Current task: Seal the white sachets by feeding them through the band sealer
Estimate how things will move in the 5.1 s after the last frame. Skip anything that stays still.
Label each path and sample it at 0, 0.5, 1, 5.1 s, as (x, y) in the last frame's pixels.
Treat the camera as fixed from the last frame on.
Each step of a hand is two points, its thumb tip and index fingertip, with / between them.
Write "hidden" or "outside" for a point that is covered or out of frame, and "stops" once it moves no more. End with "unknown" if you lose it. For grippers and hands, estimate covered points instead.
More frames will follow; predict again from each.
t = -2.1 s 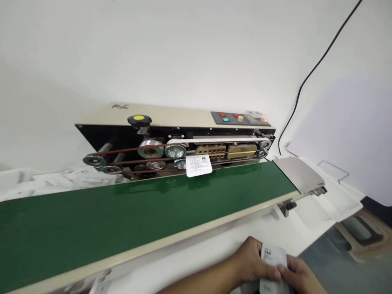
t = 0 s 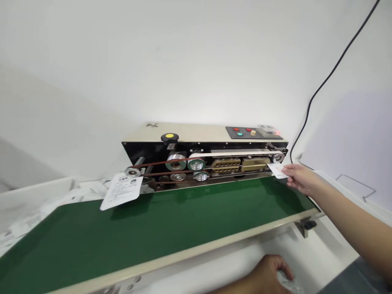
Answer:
white sachet: (277, 171) (267, 172) (267, 172) hidden
white sachet: (289, 283) (289, 275) (298, 293) (275, 165)
left hand: outside/(289, 277) outside/(289, 269) outside/(287, 262) (291, 280)/(285, 276)
right hand: (281, 171)/(283, 170) (312, 222)/(312, 219) outside (283, 167)/(284, 169)

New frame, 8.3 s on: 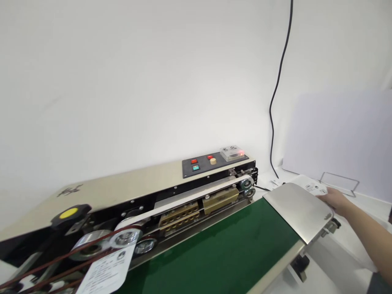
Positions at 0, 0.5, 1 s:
stack of white sachets: hidden (368, 195) outside

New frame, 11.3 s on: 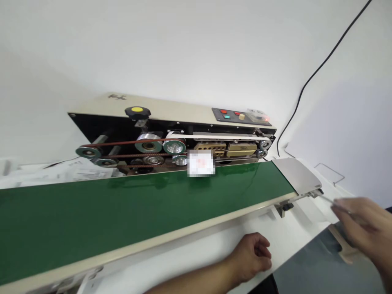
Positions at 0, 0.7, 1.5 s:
white sachet: (331, 202) (275, 156) (261, 156)
right hand: (333, 208)/(332, 209) (282, 157)/(283, 162) (270, 160)/(267, 159)

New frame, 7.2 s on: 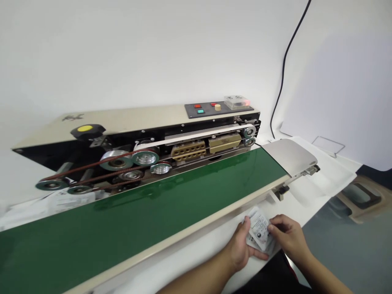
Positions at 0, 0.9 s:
stack of white sachets: (258, 229) (260, 241)
left hand: (249, 213)/(264, 221) (258, 220)/(259, 219)
right hand: (268, 224)/(268, 226) (269, 242)/(261, 225)

